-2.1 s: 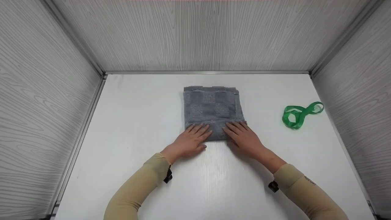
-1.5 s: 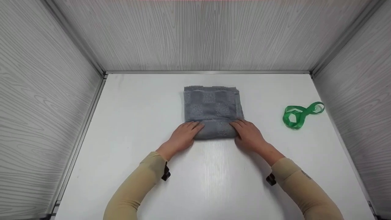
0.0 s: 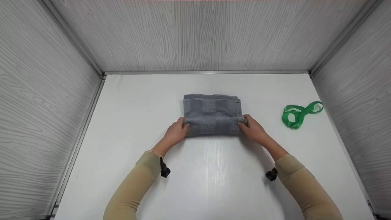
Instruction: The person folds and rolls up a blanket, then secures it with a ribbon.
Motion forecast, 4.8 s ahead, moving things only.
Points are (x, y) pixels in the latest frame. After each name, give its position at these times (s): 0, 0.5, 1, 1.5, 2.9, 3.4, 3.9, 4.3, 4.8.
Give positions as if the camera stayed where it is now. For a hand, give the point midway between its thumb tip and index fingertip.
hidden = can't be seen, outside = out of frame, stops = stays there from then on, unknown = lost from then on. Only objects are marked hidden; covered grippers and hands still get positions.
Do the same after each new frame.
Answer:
gray towel blanket: (213, 116) (214, 117) (214, 117) (214, 117) (213, 116) (214, 121) (216, 125) stops
left hand: (185, 119) (184, 118) (202, 124) (206, 129) (197, 122) (193, 123) (188, 118) (187, 115) (188, 112)
right hand: (236, 118) (237, 117) (236, 118) (235, 114) (226, 123) (231, 123) (236, 118) (236, 113) (235, 113)

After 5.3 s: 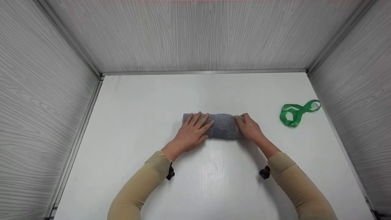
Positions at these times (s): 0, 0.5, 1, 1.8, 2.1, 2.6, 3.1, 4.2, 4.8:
gray towel blanket: (214, 126) (214, 126) (215, 126) (214, 126) (214, 126) (214, 126) (214, 128) (216, 134) (216, 137)
right hand: (235, 115) (235, 115) (221, 122) (224, 125) (231, 126) (233, 127) (234, 121) (226, 112) (219, 113)

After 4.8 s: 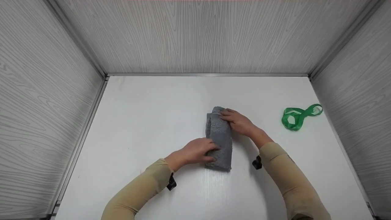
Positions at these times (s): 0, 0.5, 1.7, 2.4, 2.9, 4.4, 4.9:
left hand: (214, 151) (214, 155) (214, 148) (213, 142) (213, 143) unknown
right hand: (222, 115) (217, 117) (218, 117) (219, 124) (221, 123) (305, 111) (299, 117)

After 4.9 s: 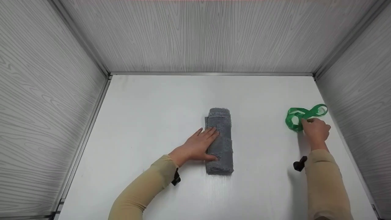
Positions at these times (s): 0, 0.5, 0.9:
green ribbon: (302, 116) (294, 112) (292, 108)
right hand: (303, 117) (295, 102) (284, 89)

